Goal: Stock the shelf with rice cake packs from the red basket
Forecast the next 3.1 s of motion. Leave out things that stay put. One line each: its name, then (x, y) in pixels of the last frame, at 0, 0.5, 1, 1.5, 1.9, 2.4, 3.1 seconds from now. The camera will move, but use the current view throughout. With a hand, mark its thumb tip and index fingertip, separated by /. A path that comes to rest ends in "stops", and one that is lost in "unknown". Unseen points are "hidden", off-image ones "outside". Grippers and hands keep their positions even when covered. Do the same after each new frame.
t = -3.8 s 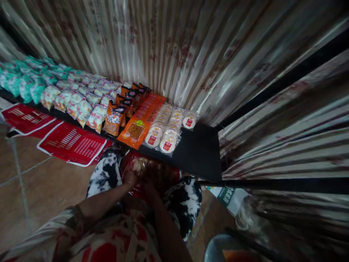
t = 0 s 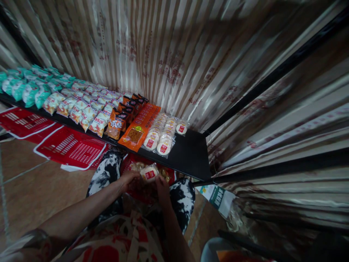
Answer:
white rice cake pack with red label: (149, 173) (152, 172) (149, 174) (153, 176) (164, 173) (179, 165) (188, 153)
left hand: (142, 176)/(140, 176) (146, 179)/(143, 178) (146, 177)/(143, 174) (147, 178)/(149, 174) (158, 172)/(159, 166) (171, 166)/(175, 158) (185, 164)/(187, 154)
right hand: (155, 176)/(153, 176) (155, 178)/(154, 179) (150, 184)/(148, 183) (159, 181)/(162, 175) (168, 178)/(169, 174) (184, 170)/(182, 169) (191, 158)/(189, 158)

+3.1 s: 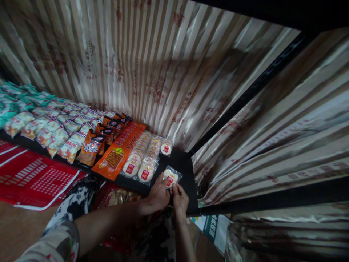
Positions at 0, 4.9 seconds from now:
white rice cake pack with red label: (171, 178) (165, 150)
right hand: (174, 183)/(173, 182) (112, 222)/(110, 217)

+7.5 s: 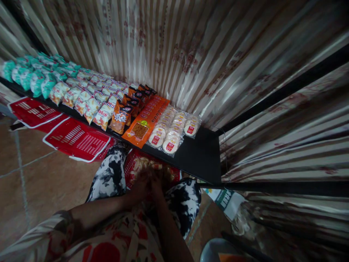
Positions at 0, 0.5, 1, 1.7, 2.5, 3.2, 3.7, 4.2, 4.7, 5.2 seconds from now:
white rice cake pack with red label: hidden (149, 173) (154, 175) (170, 171) (187, 167) (191, 159) (193, 151) (192, 144) (191, 138) (191, 135)
left hand: (148, 186)/(153, 178) (146, 179)/(146, 172) (151, 177)/(150, 174) (164, 171)/(164, 171) (178, 166)/(180, 164) (183, 163)/(185, 155) (186, 161)/(188, 153) (189, 158)/(189, 147) (190, 154)/(189, 143) (190, 150)/(188, 139)
right hand: (149, 175)/(147, 172) (152, 178)/(149, 175) (160, 177)/(156, 174) (174, 177)/(172, 173) (192, 172)/(191, 169) (197, 163)/(196, 160) (198, 154)/(196, 153) (198, 146)/(196, 145) (197, 140)/(196, 139) (197, 137)/(196, 136)

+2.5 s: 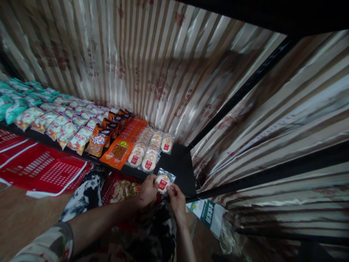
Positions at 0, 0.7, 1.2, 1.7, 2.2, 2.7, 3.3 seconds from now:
white rice cake pack with red label: (164, 182) (167, 174) (168, 166) (168, 159) (167, 154) (166, 151) (166, 151)
left hand: (156, 182)/(158, 181) (160, 179)/(161, 171) (163, 176)/(164, 168) (165, 174)/(166, 163) (166, 169)/(165, 159) (166, 166)/(164, 156) (167, 164)/(165, 155)
right hand: (168, 186)/(168, 184) (172, 177)/(172, 175) (173, 168)/(172, 168) (172, 161)/(171, 160) (171, 155)/(170, 155) (171, 152)/(170, 152) (171, 152)/(171, 152)

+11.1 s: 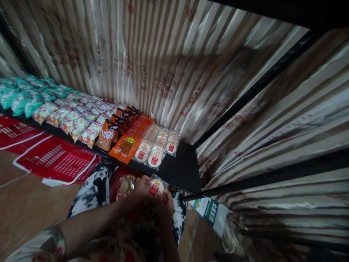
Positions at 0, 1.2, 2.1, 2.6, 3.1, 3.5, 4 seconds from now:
white rice cake pack with red label: (156, 188) (172, 173) (174, 163) (173, 157) (172, 153) stops
left hand: (149, 185)/(151, 182) (165, 176)/(166, 170) (172, 173)/(170, 163) (173, 168)/(171, 161) unknown
right hand: (160, 191)/(161, 189) (176, 177)/(177, 175) (178, 166)/(178, 164) (176, 159)/(176, 158) (176, 155)/(175, 154) stops

